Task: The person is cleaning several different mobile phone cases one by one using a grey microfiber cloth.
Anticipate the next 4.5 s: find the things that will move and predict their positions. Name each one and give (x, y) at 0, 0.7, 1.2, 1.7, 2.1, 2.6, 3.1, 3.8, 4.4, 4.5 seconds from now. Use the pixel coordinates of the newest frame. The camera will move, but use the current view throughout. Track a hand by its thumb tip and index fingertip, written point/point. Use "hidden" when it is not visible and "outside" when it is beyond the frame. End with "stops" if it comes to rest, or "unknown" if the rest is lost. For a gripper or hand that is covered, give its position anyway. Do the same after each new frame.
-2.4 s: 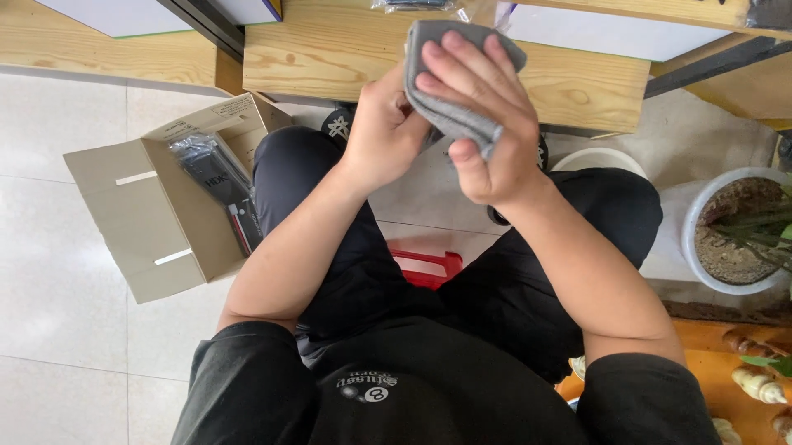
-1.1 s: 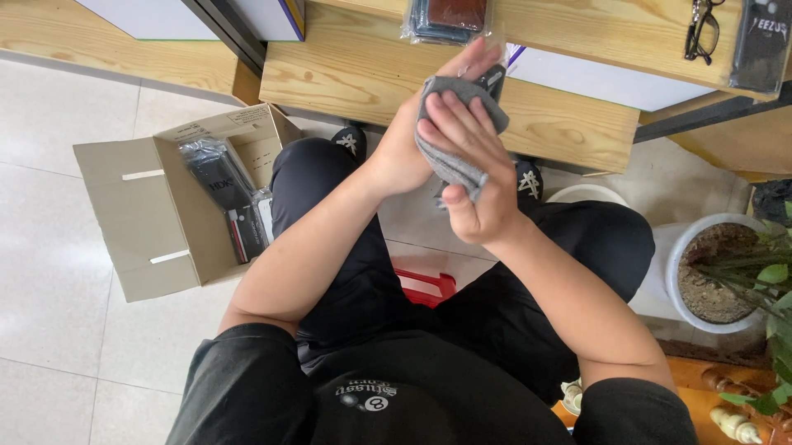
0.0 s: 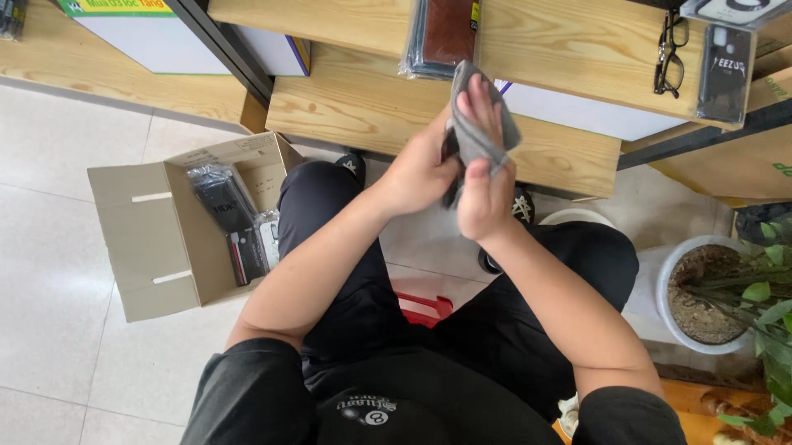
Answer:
grey microfiber cloth: (478, 124) (478, 118) (431, 166) (522, 140) (501, 120) (474, 109) (434, 154) (466, 122) (520, 132) (536, 99)
black swoosh phone case in clear wrapper: (453, 155) (450, 158) (435, 153) (454, 141) (448, 160) (456, 165) (418, 81) (470, 88) (430, 89) (460, 114)
left hand: (456, 156)/(477, 85) (460, 151)/(470, 82) (464, 139)/(441, 64) (456, 127)/(456, 84) (457, 140)/(473, 110) (423, 99)/(484, 94) (379, 59)/(402, 42) (427, 101)/(476, 86) (426, 100)/(427, 67) (453, 121)/(462, 92)
right hand: (481, 164)/(461, 100) (477, 142)/(482, 82) (444, 199)/(411, 150) (546, 186)/(511, 100) (513, 125)/(489, 89) (433, 157)/(432, 93) (419, 205)/(401, 171) (438, 163)/(443, 97) (578, 96)/(534, 77) (552, 111)/(537, 51)

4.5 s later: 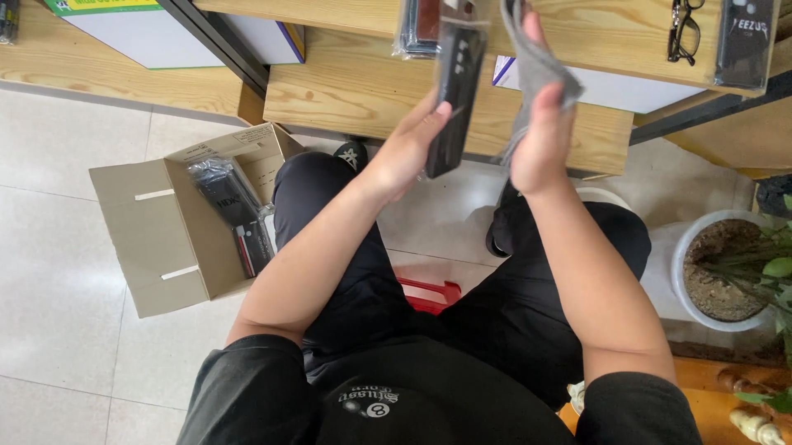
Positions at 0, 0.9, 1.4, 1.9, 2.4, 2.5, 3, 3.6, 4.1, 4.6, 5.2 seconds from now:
grey microfiber cloth: (535, 77) (468, 147) (462, 158) (446, 170) (462, 137) (433, 147) (490, 113) (423, 164) (483, 113) (539, 98) (520, 83)
black swoosh phone case in clear wrapper: (457, 96) (384, 41) (421, 66) (407, 56) (402, 76) (403, 71) (460, 158) (414, 88) (458, 155) (421, 88) (461, 125)
left hand: (449, 105)/(459, 73) (384, 65)/(358, 11) (439, 118)/(440, 100) (434, 105)/(428, 87) (406, 93)/(393, 44) (383, 89)/(426, 45) (474, 160)/(490, 119) (379, 70)/(404, 64) (461, 135)/(475, 99) (383, 64)/(394, 28) (438, 109)/(459, 77)
right hand: (551, 89)/(535, 23) (522, 101)/(481, 108) (497, 110)/(463, 103) (466, 127)/(444, 122) (438, 154)/(453, 121) (400, 202)/(393, 153) (486, 102)/(490, 46) (389, 218)/(375, 166) (479, 111)/(486, 48) (558, 113)/(541, 77) (512, 103)/(530, 40)

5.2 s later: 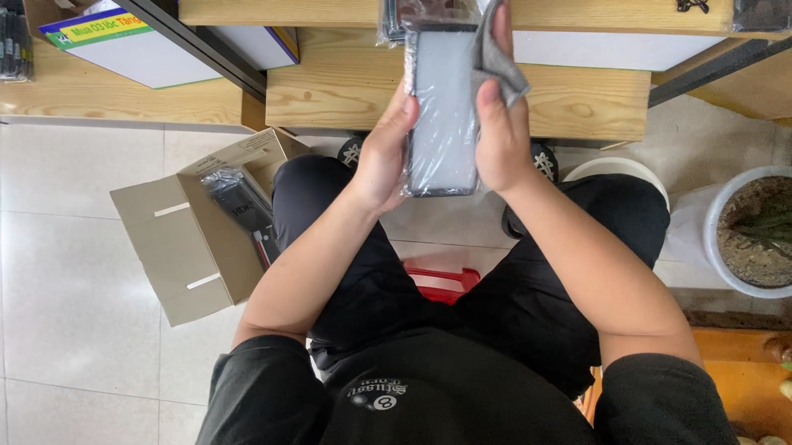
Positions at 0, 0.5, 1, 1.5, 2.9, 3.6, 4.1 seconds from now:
grey microfiber cloth: (496, 59) (404, 147) (468, 72) (473, 100) (404, 170) (510, 54) (422, 102)
black swoosh phone case in clear wrapper: (442, 111) (393, 74) (450, 135) (382, 84) (369, 59) (437, 111) (430, 58)
left hand: (413, 98)/(436, 61) (343, 55)/(396, 37) (441, 119)/(463, 76) (373, 81)/(370, 19) (375, 72)/(339, 25) (427, 126)/(437, 65) (381, 84)/(432, 56)
right hand: (488, 83)/(503, 11) (389, 203)/(367, 146) (470, 70)/(476, 1) (509, 110)/(476, 83) (414, 184)/(398, 119) (572, 41)/(529, 6) (405, 146)/(400, 80)

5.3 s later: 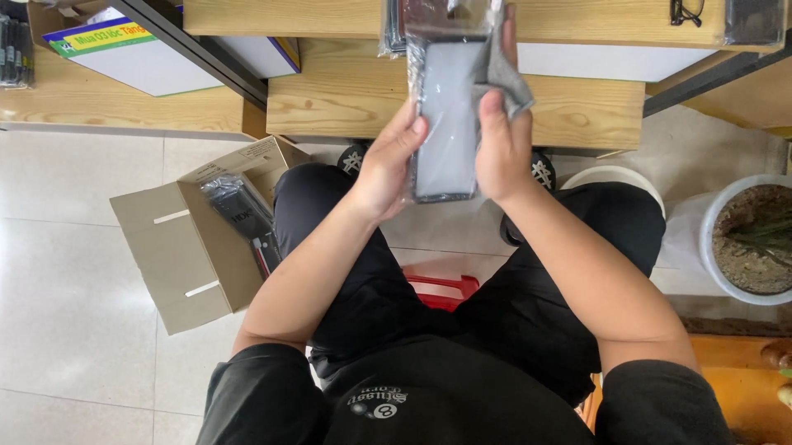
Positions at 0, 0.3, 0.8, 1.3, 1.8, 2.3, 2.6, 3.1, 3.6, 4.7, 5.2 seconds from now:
grey microfiber cloth: (504, 77) (527, 73) (427, 112) (492, 81) (533, 83) (454, 125) (439, 130) (438, 134) (434, 141) (419, 121) (447, 104)
black swoosh phone case in clear wrapper: (447, 119) (436, 101) (436, 67) (463, 160) (429, 140) (420, 171) (418, 187) (426, 183) (431, 192) hidden (432, 166)
left hand: (424, 119)/(445, 84) (403, 89)/(421, 49) (387, 97)/(434, 68) (463, 163)/(479, 119) (428, 140)/(434, 76) (443, 152)/(459, 113) (439, 161)/(454, 121) (439, 159)/(452, 135) (441, 169)/(451, 143) (450, 148)/(424, 79) (430, 164)/(450, 89)
right hand: (494, 93)/(506, 22) (569, 55)/(570, 51) (409, 155)/(405, 93) (508, 66)/(491, 17) (550, 92)/(537, 39) (454, 151)/(434, 90) (428, 183)/(405, 124) (445, 175)/(415, 129) (436, 187)/(406, 136) (408, 175)/(399, 110) (444, 127)/(440, 72)

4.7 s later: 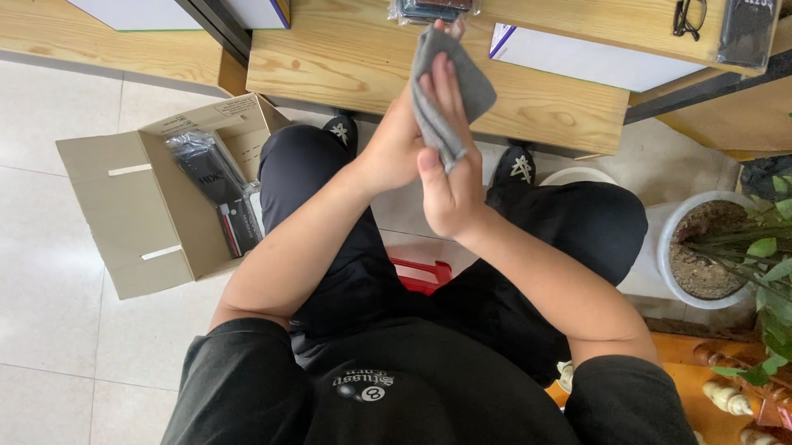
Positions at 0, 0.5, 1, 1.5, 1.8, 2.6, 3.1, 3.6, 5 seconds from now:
grey microfiber cloth: (448, 93) (476, 79) (503, 68) (457, 101) (472, 101) (468, 95) (446, 100) (501, 70) (438, 151)
black swoosh phone case in clear wrapper: hidden (445, 144) (441, 149) (433, 181) (437, 176) (444, 183) (435, 182) (446, 163) (370, 70)
left hand: (463, 129)/(447, 51) (442, 142)/(477, 65) (445, 124)/(448, 42) (449, 139)/(462, 87) (433, 149)/(458, 66) (452, 157)/(483, 89) (441, 152)/(447, 147) (435, 143)/(459, 52) (293, 10)/outside
right hand: (430, 149)/(426, 78) (471, 103)/(472, 43) (490, 105)/(482, 40) (434, 166)/(407, 113) (487, 128)/(460, 78) (475, 119)/(477, 56) (448, 142)/(431, 95) (506, 79)/(483, 82) (488, 120)/(471, 107)

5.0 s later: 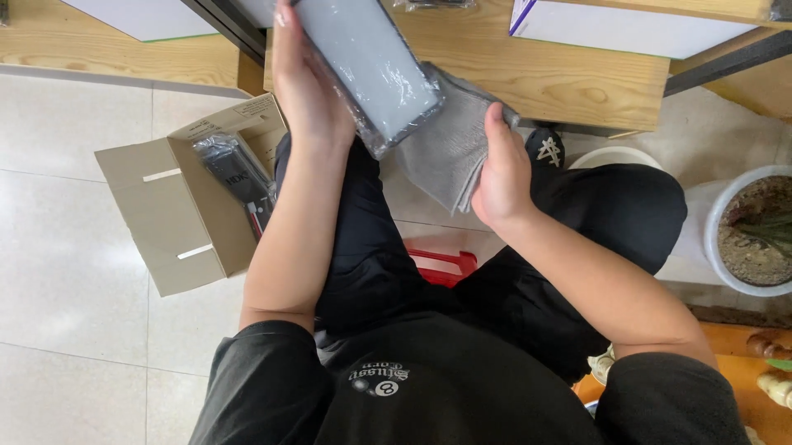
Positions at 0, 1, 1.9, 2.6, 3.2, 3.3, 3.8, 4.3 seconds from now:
grey microfiber cloth: (448, 142) (549, 44) (486, 66) (464, 139) (525, 82) (546, 69) (570, 60) (486, 113)
black swoosh phone case in clear wrapper: (369, 64) (481, 102) (462, 115) (413, 50) (472, 92) (481, 99) (400, 24) (402, 44)
left hand: (284, 10)/outside (466, 140)/(471, 67) (458, 109)/(483, 76) (398, 50)/outside (483, 119)/(463, 51) (488, 128)/(476, 61) (407, 58)/(388, 10) (441, 67)/(428, 37)
right hand: (498, 107)/(482, 92) (566, 34)/(555, 3) (477, 87)/(479, 14) (484, 159)/(444, 105) (549, 86)/(527, 4) (579, 71)/outside (668, 36)/outside (496, 81)/(479, 74)

